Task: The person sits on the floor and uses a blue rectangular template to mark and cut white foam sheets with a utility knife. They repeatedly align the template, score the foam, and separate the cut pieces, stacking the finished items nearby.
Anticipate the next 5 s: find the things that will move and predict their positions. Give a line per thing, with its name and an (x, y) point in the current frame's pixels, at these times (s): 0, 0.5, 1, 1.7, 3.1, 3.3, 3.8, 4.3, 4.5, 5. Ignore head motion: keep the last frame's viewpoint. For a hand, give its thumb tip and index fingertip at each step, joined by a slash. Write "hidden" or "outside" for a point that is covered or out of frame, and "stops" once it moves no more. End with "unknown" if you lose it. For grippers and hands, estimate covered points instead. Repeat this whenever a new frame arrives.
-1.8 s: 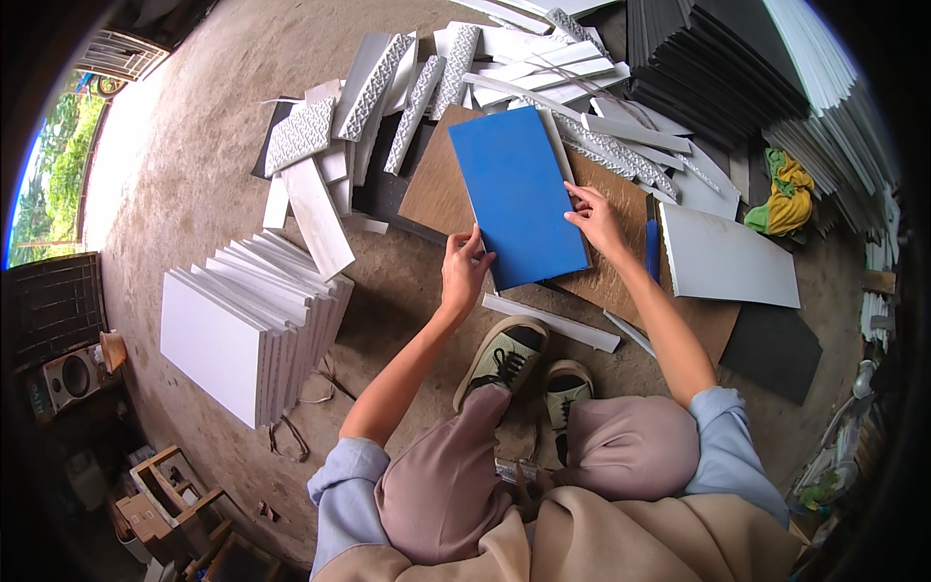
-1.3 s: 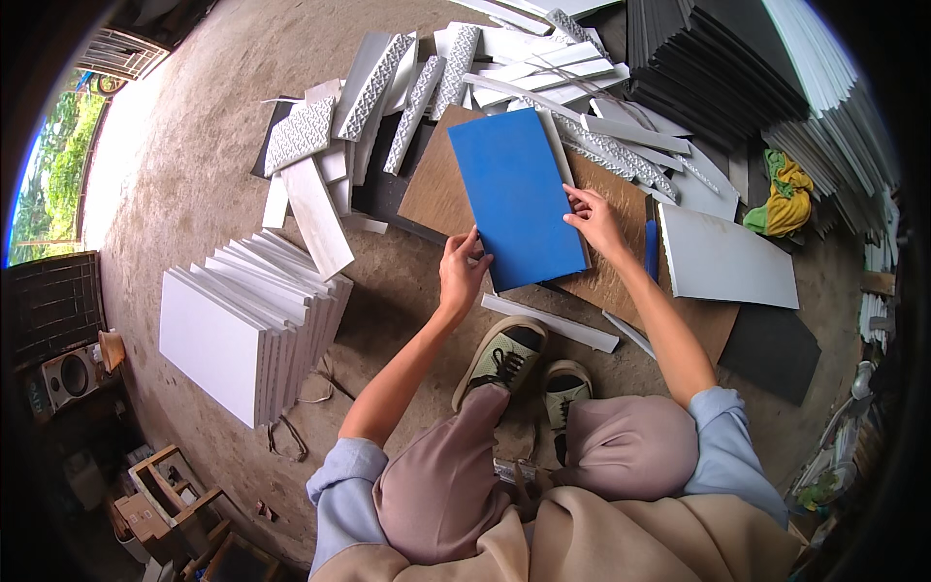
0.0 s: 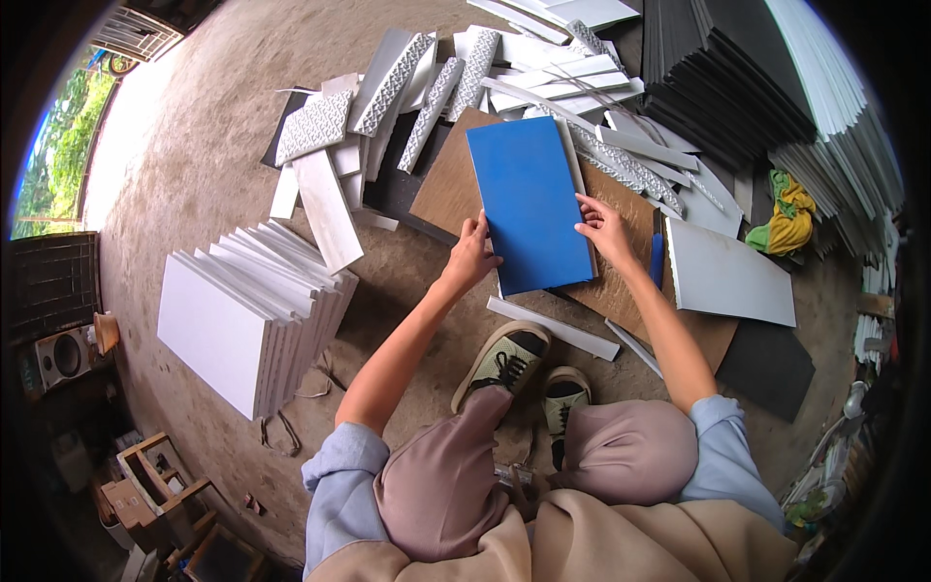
blue utility knife: (656, 255) (656, 255) (656, 255) (656, 255) (614, 233) (605, 215) (577, 154) (579, 161) (598, 224) (620, 246)
short white foam sheet: (576, 183) (584, 174) (602, 172) (620, 189) stops
left hand: (497, 259)/(483, 208) (498, 179)/(479, 113) (539, 242)/(544, 175) (545, 259)/(549, 198) unknown
right hand: (579, 230)/(576, 196) (577, 229)/(577, 196) (574, 230)/(576, 200) (616, 245)/(619, 221) (613, 219)/(604, 234) (597, 202)/(594, 205) (566, 142)/(570, 136) (564, 147)/(566, 160) (578, 205)/(581, 216) (600, 218)/(605, 221)

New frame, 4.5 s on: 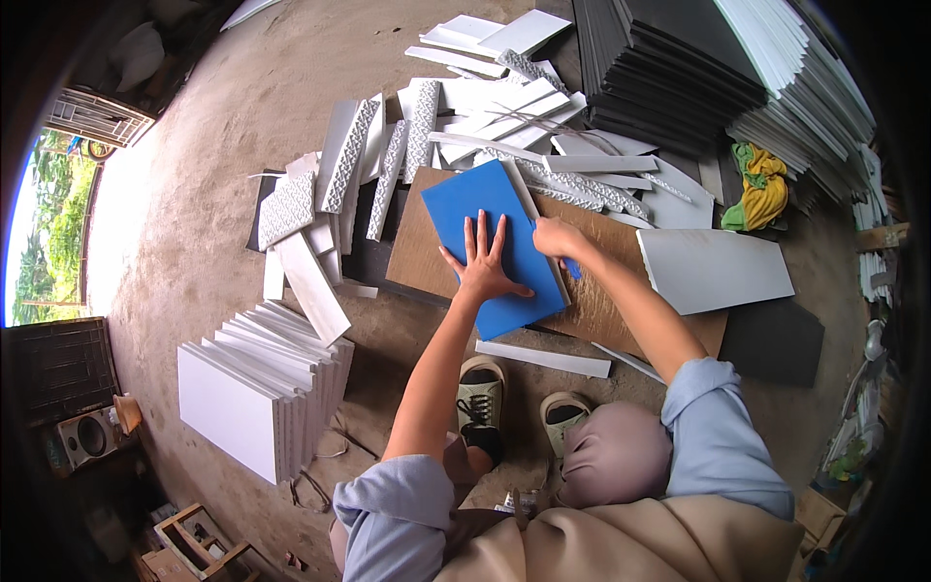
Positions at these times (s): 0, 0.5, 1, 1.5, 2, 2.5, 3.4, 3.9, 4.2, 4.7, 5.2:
blue utility knife: (561, 252) (585, 271) (526, 195) (579, 305) (566, 223) (533, 198) (529, 190) (538, 216) (594, 355) (610, 271) (610, 312)
short white foam sheet: (529, 212) (529, 212) (529, 212) (529, 212) (529, 212) (529, 212) (529, 212) (529, 212) (529, 212) (529, 212) (554, 231)
right hand: (539, 238)/(546, 247) (560, 247)/(568, 248) (504, 173)/(512, 180) (552, 281)/(560, 290) (539, 197)/(547, 198) (510, 184)/(519, 199) (512, 177)/(517, 178) (518, 206)/(523, 219) (564, 309)/(571, 310) (595, 264)/(602, 252) (537, 231)/(543, 216)

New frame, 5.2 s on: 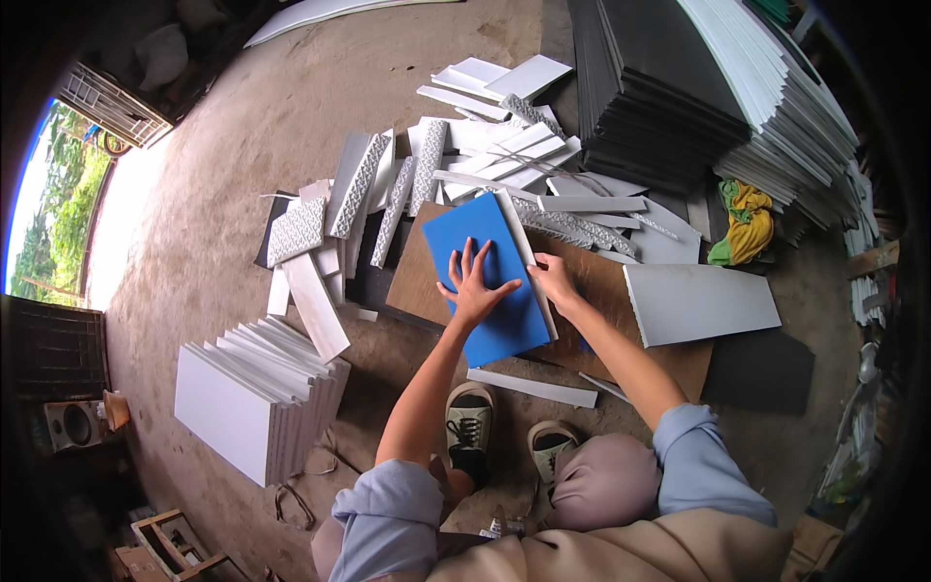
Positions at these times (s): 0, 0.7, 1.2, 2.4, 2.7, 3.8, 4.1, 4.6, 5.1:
blue rectangular template: (486, 279) (438, 304) stops
blue utility knife: (583, 340) (583, 340) (574, 315) (703, 405) (713, 394) (698, 421) (692, 418) (695, 411) (684, 408)
short white foam sheet: (528, 262) (560, 247) (513, 276) (609, 524) (636, 516) (654, 523) (659, 532) (662, 541) (661, 542)
left hand: (513, 289)/(478, 247) (450, 212)/(450, 206) (450, 227)/(442, 213) (587, 294)/(587, 260) (617, 287)/(616, 256) (611, 280)/(614, 263) (616, 283)/(616, 266) (613, 293)/(615, 277) (607, 297)/(608, 282)
right hand: (519, 267)/(525, 254) (594, 218)/(588, 205) (565, 324)/(585, 293) (658, 310)/(652, 309) (660, 316)/(670, 311) (648, 339)/(649, 342) (642, 342)/(645, 347) (642, 337)/(641, 343) (635, 343)/(637, 344)

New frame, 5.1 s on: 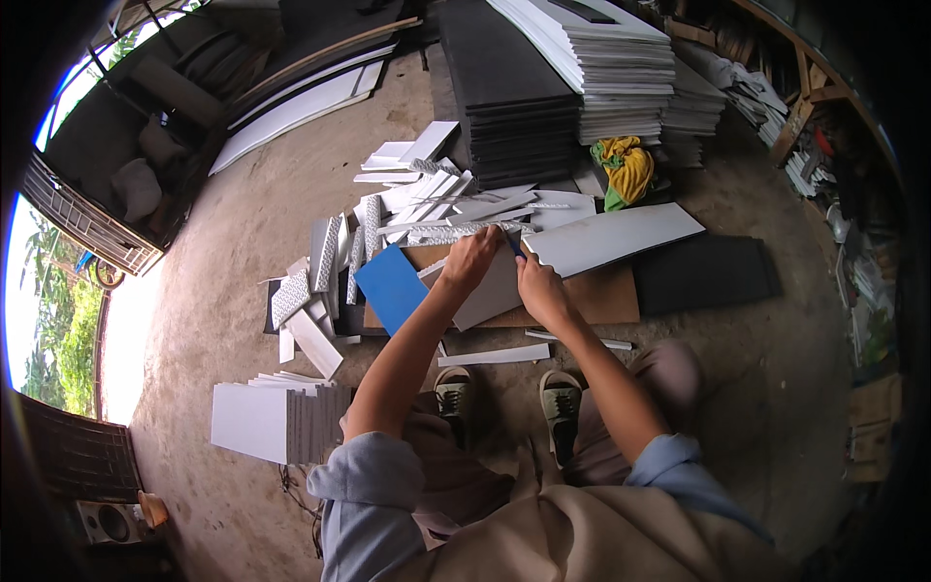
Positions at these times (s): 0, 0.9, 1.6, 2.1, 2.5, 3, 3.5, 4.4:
blue utility knife: (518, 250) (521, 262) (518, 264) (521, 268) (524, 270) (514, 262) (518, 272) (544, 322)
left hand: (496, 244)/(494, 234) (503, 245)/(496, 233) (513, 244)/(501, 232) (509, 241)/(497, 230) (517, 230)/(503, 223) (508, 236)/(497, 227) (513, 246)/(503, 234) (508, 222)/(488, 210)
right hand: (521, 260)/(533, 267) (522, 267)/(529, 273) (521, 272)/(529, 277) (519, 275)/(531, 282) (522, 277)/(535, 282) (511, 268)/(521, 276) (521, 280)/(529, 290) (540, 324)/(550, 325)

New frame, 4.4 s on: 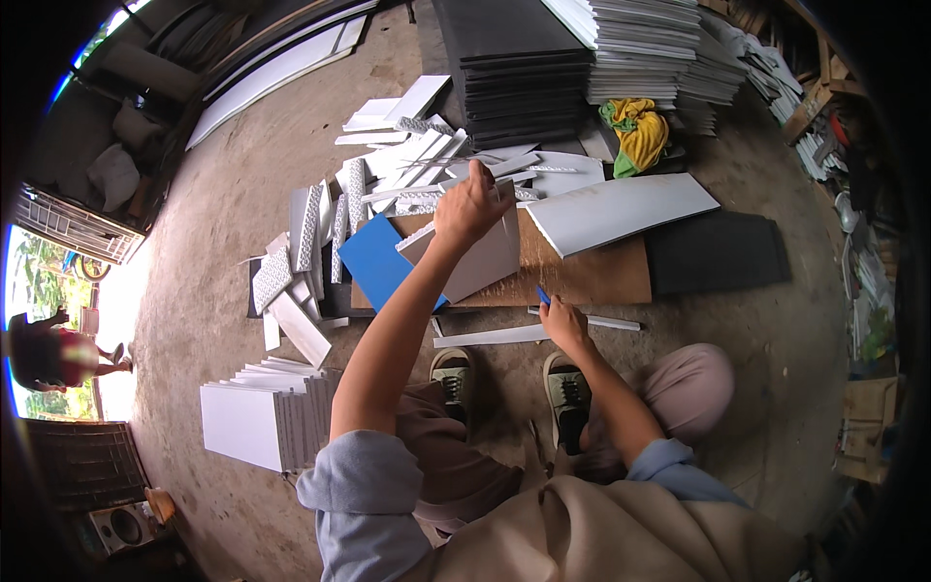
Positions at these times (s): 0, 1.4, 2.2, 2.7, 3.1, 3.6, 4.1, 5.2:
blue utility knife: (545, 298) (533, 309) (559, 283) (552, 274) stops
short white foam sheet: (476, 253) (475, 252) (423, 246) (450, 232) (441, 247) (460, 232) (372, 217) (234, 423)
narrow white foam strip: hidden hidden hidden hidden (439, 173) (610, 127) (468, 158) hidden
left hand: (509, 195)/(485, 180) (504, 210)/(486, 206) (384, 209)/(367, 220) (392, 201)/(384, 214) (367, 216)/(368, 221) (389, 217)/(386, 214) (320, 243)/(321, 245) (273, 422)/(256, 423)
right hand: (542, 303)/(553, 303) (531, 316)/(543, 310) (535, 259)/(545, 238) (530, 190)/(531, 163) (526, 184)/(527, 189) (588, 144)/(569, 148) (501, 162)/(512, 169) (309, 386)/(311, 377)

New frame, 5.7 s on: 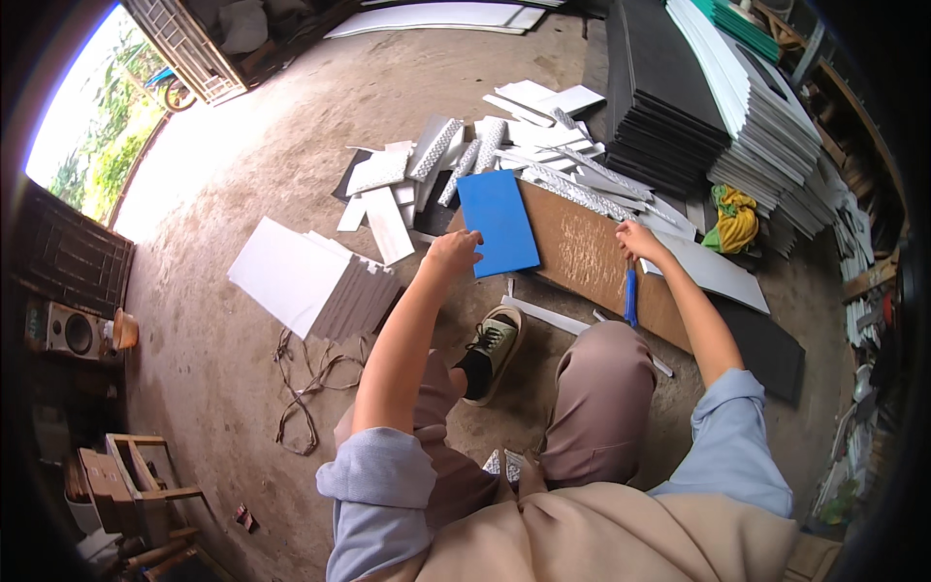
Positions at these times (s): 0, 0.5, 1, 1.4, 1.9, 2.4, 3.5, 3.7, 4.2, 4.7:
blue rectangular template: (498, 223) (498, 223) (498, 223) (498, 223) (486, 230) (494, 181) (570, 247) stops
blue utility knife: (631, 288) (629, 282) (686, 313) (725, 271) (598, 244) (621, 249) (676, 291) stops
long white foam sheet: (710, 271) (710, 271) (696, 271) (664, 224) (612, 251) (619, 249) (660, 246) stops
left hand: (479, 261)/(478, 247) (533, 240)/(536, 239) (639, 262)/(623, 246) (582, 210)/(568, 189) (478, 268)/(454, 268) (456, 174)/(456, 179) (511, 252)/(509, 239) stops
right hand: (613, 239)/(616, 236) (628, 302)/(638, 276) (680, 329)/(691, 309) (717, 283)/(728, 265) (596, 255)/(597, 238) (618, 261)/(625, 241) (628, 258)/(635, 241) stops

